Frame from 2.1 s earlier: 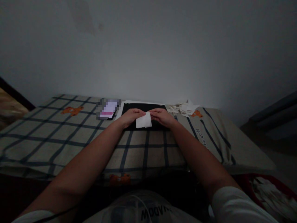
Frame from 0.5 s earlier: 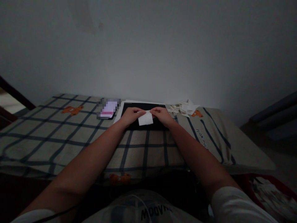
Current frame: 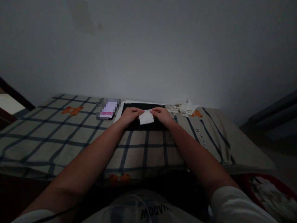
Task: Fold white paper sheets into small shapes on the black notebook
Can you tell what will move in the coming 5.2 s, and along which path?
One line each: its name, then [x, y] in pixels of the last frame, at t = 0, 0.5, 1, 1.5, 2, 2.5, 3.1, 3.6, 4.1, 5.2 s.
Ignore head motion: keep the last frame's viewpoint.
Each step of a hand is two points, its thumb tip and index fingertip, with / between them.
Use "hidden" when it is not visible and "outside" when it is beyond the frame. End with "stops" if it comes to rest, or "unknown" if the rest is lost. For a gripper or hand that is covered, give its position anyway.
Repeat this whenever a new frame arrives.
right hand: [150, 112]/[150, 112] [151, 110]/[151, 111] [151, 112]/[150, 112] [148, 115]/[147, 115] [149, 117]/[147, 116] [148, 115]/[148, 114] [151, 111]/[151, 112] [150, 112]/[150, 113] [148, 114]/[147, 115] [147, 120]/[144, 115]

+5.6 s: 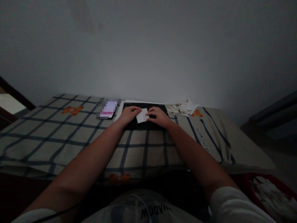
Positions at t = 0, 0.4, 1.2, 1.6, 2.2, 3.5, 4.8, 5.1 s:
white paper sheet: [142, 116] [142, 115] [143, 116] [144, 114] [149, 110] [143, 110] [149, 110] [148, 111]
left hand: [142, 110]/[141, 110] [141, 110]/[141, 110] [143, 111]/[143, 110] [142, 108]/[143, 107] [145, 111]/[145, 105] [141, 109]/[135, 104] [140, 109]/[139, 108] [139, 108]/[139, 107]
right hand: [147, 121]/[145, 116] [147, 120]/[144, 116] [150, 116]/[146, 114] [150, 114]/[149, 115] [155, 107]/[156, 111] [151, 112]/[153, 111] [155, 110]/[154, 109] [158, 110]/[156, 108]

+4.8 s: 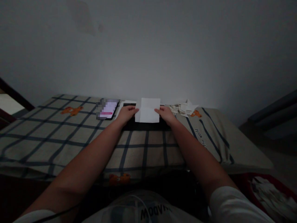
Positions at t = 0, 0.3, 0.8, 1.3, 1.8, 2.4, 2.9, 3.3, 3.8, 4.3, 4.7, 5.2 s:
white paper sheet: [148, 111] [148, 111] [148, 115] [146, 121] [145, 118] [144, 120] [144, 121] [144, 123] [147, 119] [148, 116] [146, 114] [146, 111]
left hand: [139, 110]/[138, 108] [139, 108]/[139, 108] [134, 107]/[138, 109] [145, 118]/[146, 119] [145, 114]/[146, 116] [144, 111]/[143, 115] [143, 110]/[143, 113] [142, 108]/[142, 111] [144, 111]/[143, 114] stops
right hand: [155, 110]/[154, 110] [157, 111]/[156, 109] [158, 111]/[156, 109] [154, 110]/[152, 108] [152, 110]/[153, 112] [150, 112]/[152, 114] [150, 112]/[152, 116] [149, 113]/[150, 116] [152, 110]/[152, 112] stops

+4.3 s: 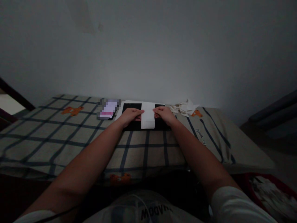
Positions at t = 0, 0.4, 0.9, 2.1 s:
white paper sheet: [148, 116] [147, 113] [147, 110] [149, 105]

